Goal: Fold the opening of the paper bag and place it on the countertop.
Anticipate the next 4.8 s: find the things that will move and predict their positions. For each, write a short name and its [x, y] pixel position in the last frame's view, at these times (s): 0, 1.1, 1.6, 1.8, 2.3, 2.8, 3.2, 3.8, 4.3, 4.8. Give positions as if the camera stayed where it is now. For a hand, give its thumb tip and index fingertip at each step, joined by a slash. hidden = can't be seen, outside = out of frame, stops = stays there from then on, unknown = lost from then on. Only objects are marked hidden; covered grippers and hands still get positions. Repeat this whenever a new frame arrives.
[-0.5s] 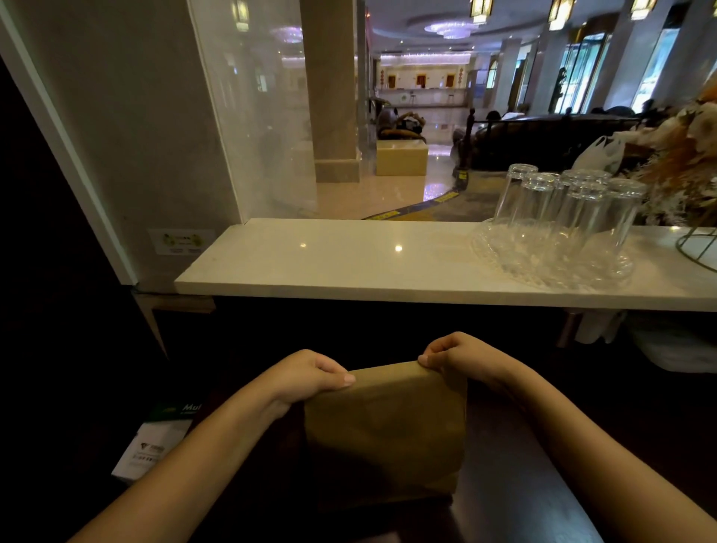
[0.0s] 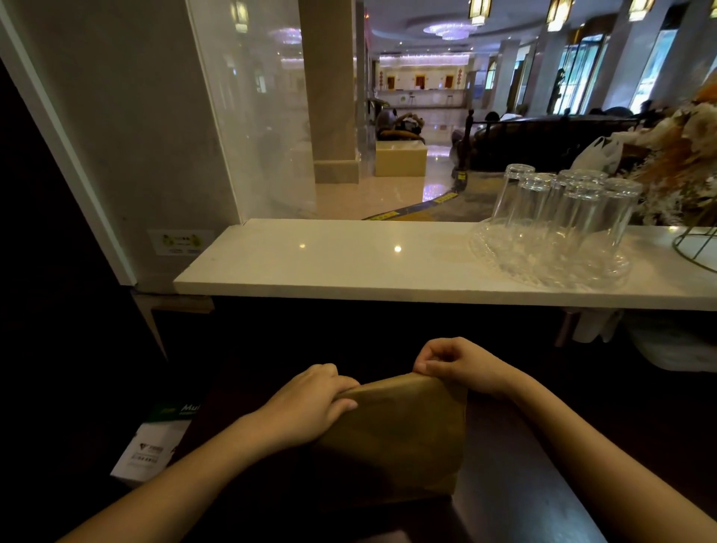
brown paper bag: [389, 440] [381, 431] [388, 365] [397, 305] [390, 192] [378, 206] [382, 216] [379, 206] stops
left hand: [361, 392]/[368, 384] [324, 362]/[335, 373] [321, 287]/[334, 298] [322, 213]/[333, 227] [331, 89]/[340, 114] [334, 129]/[343, 147] [345, 135]/[351, 152] [343, 131]/[347, 134] [346, 133]/[349, 135] [348, 115]/[342, 114]
right hand: [416, 364]/[414, 371] [444, 359]/[434, 380] [451, 281]/[435, 302] [463, 208]/[441, 232] [458, 93]/[442, 130] [429, 132]/[414, 153] [434, 148]/[424, 166] [427, 145]/[428, 143] [420, 150]/[424, 142] [416, 145]/[434, 114]

